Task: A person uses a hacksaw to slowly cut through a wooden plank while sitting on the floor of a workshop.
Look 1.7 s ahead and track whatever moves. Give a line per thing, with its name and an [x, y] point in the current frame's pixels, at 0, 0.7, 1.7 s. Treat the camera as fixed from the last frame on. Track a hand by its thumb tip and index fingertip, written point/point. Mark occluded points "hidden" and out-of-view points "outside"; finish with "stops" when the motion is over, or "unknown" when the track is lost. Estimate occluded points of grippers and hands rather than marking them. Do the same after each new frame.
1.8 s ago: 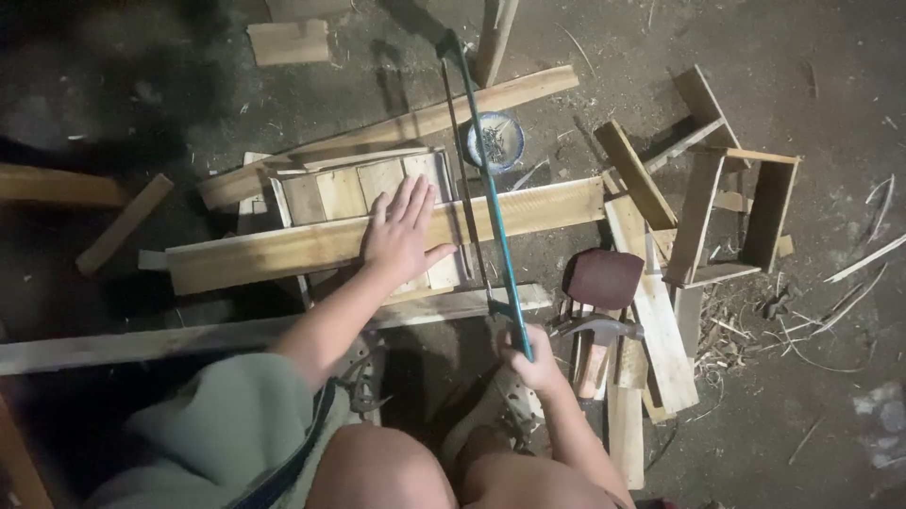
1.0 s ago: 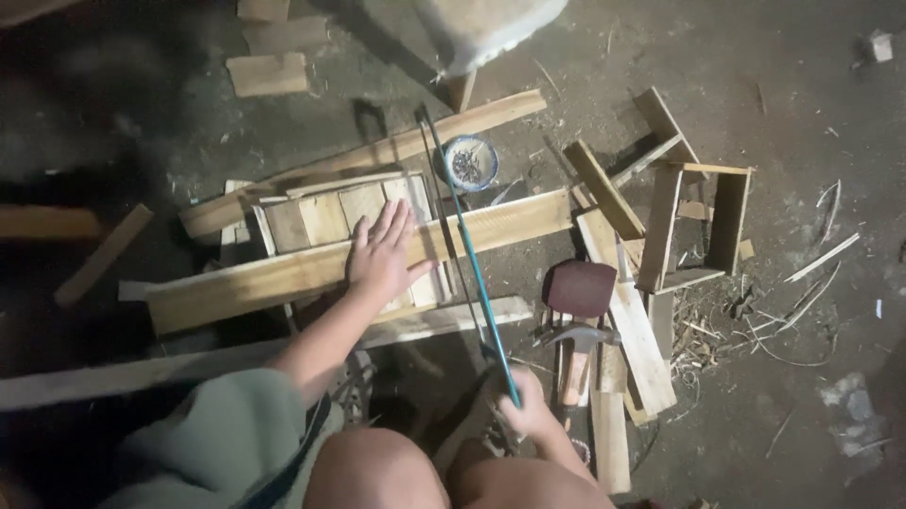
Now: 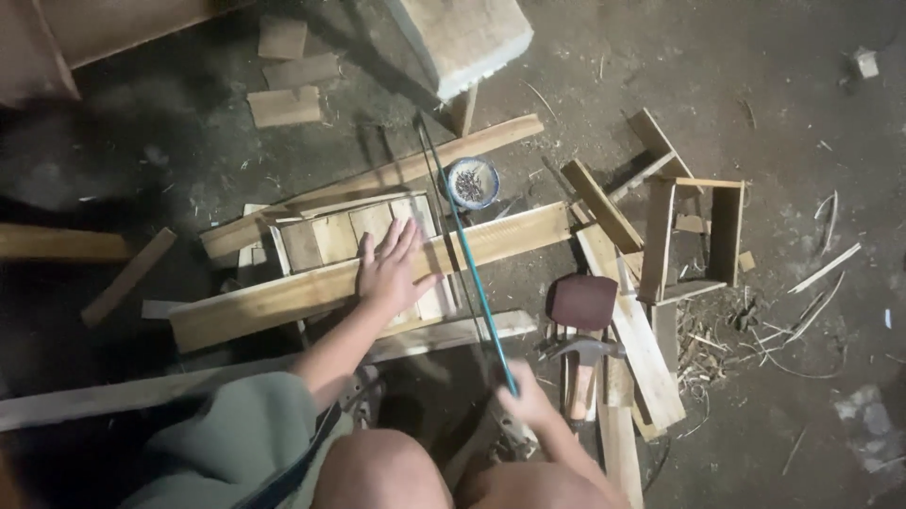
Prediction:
teal hacksaw: [467, 254] [486, 297] [493, 251]
right hand: [501, 392]/[498, 375] [525, 434]/[522, 431] [517, 404]/[518, 405]

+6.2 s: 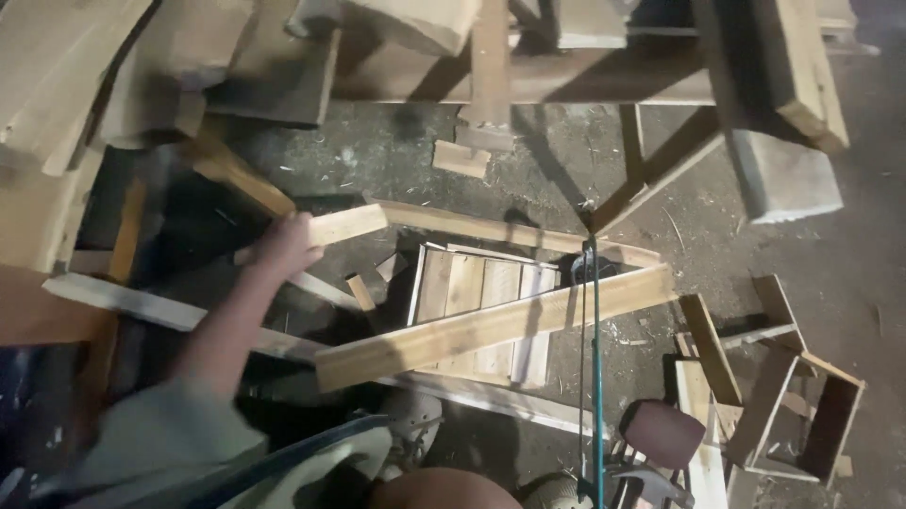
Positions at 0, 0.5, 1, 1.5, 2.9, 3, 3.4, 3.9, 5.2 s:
teal hacksaw: hidden [603, 394] [598, 402] [600, 390] [560, 352] [558, 351] [547, 351] [544, 347] [556, 344]
short pale wood piece: [319, 232] [465, 347] [456, 325] [497, 325] stops
left hand: [321, 253]/[308, 227] [439, 373]/[438, 337] [436, 346]/[436, 311] [476, 339]/[482, 306] [528, 351]/[529, 318] [527, 351]/[529, 318] [526, 352]/[530, 317] [531, 351]/[526, 317] [529, 348]/[534, 316]

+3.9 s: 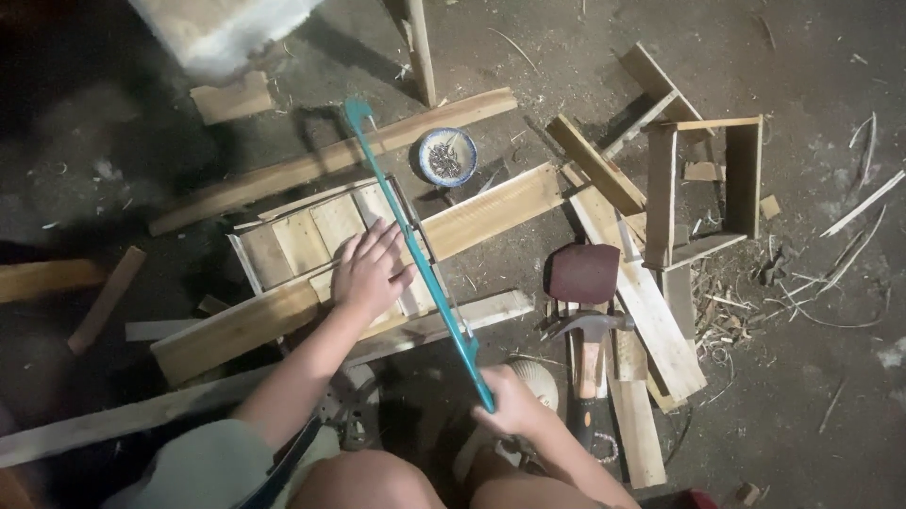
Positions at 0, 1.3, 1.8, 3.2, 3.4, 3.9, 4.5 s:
teal hacksaw: [420, 259] [440, 245] [431, 253] [459, 223] [482, 287] [478, 281] [448, 213]
long wide wooden plank: [362, 269] [355, 271] [342, 279] stops
right hand: [476, 408]/[483, 402] [495, 389]/[498, 385] [495, 403]/[495, 400] [505, 366]/[499, 349] [530, 420]/[518, 411] [535, 411]/[529, 384] [491, 357]/[490, 334]

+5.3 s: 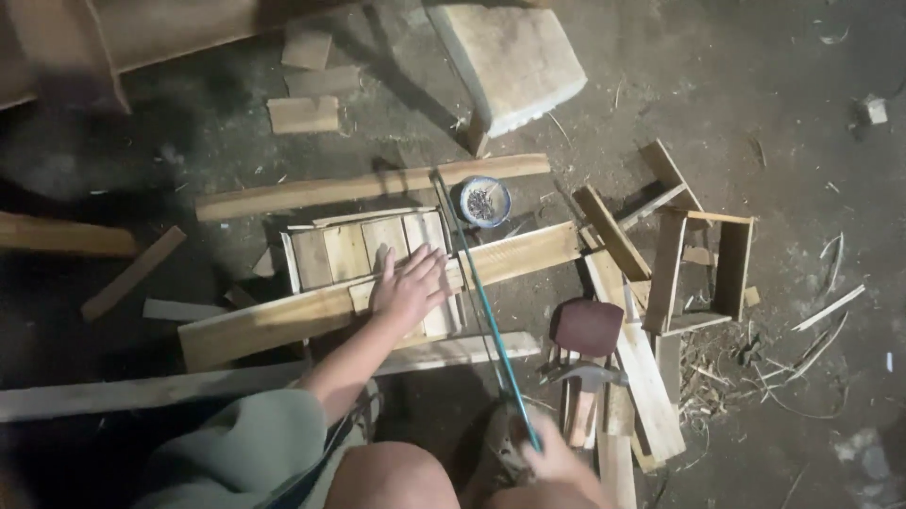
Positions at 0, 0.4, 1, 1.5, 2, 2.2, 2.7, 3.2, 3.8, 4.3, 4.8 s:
teal hacksaw: [486, 305] [484, 321] [475, 293] [484, 313] [477, 296] [468, 233] [500, 250] [497, 249] [493, 252] [487, 257] [484, 257]
right hand: [522, 436]/[517, 416] [519, 456]/[514, 428] [507, 430]/[506, 420] [524, 451]/[516, 438] [514, 433]/[513, 424] [491, 371]/[494, 370] [510, 392]/[521, 393] [512, 400]/[520, 399] [508, 399]/[519, 400] stops

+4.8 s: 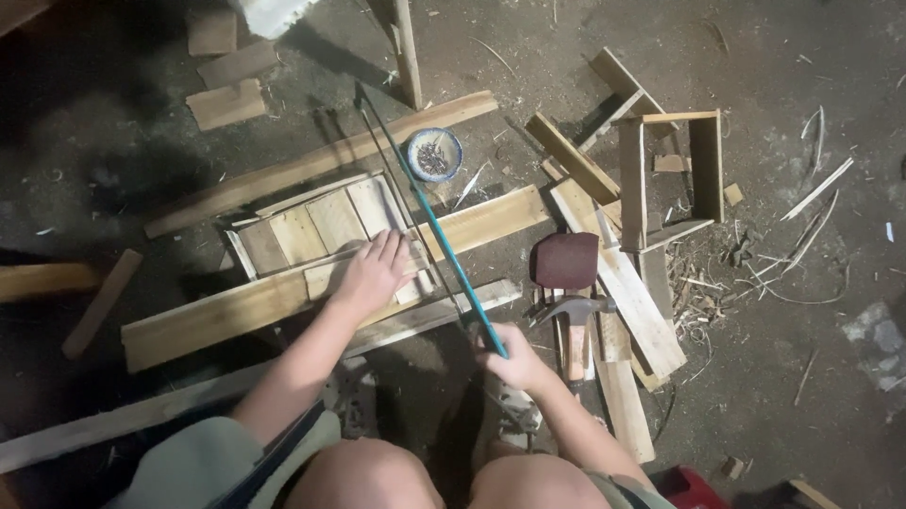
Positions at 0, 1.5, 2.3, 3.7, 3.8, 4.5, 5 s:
teal hacksaw: [432, 222] [425, 225] [427, 222] [459, 211] [457, 207] [451, 218] [448, 222]
long wide wooden plank: [337, 277] [341, 278] [342, 277] [338, 286] [329, 295] [363, 279] [370, 282]
short pale wood piece: [362, 267] [364, 273] [363, 274] [216, 270] stops
left hand: [411, 276]/[407, 238] [414, 265]/[401, 236] [418, 267]/[400, 233] [310, 297]/[308, 286] [306, 297]/[297, 292] [329, 269]/[309, 270] [377, 258]/[353, 225]
right hand: [474, 360]/[487, 359] [471, 360]/[480, 359] [476, 357]/[486, 357] [499, 370]/[508, 370] [502, 371]/[510, 372] [481, 364]/[492, 364] [476, 356]/[488, 357]

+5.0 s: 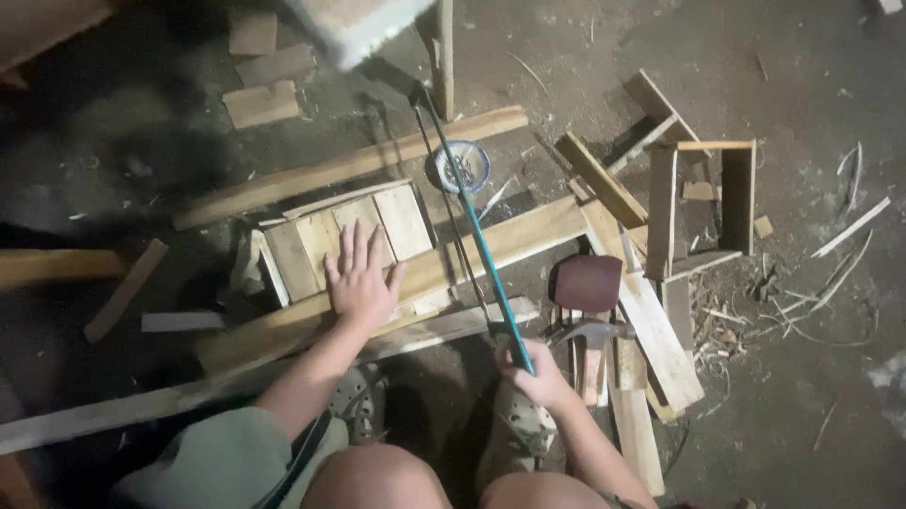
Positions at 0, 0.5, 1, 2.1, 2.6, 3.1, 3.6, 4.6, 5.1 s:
teal hacksaw: [476, 230] [467, 230] [462, 229] [480, 269] [482, 292] [479, 288] [483, 291] [469, 278] [471, 251]
left hand: [402, 262]/[380, 228] [401, 262]/[380, 229] [400, 261]/[387, 231] [425, 295]/[415, 244] stops
right hand: [498, 366]/[509, 369] [494, 370]/[507, 371] [494, 369]/[500, 368] [524, 400]/[516, 387] [529, 422]/[526, 407] [525, 412]/[525, 403] [527, 415]/[521, 403] [524, 399]/[512, 381] [517, 383]/[511, 379]

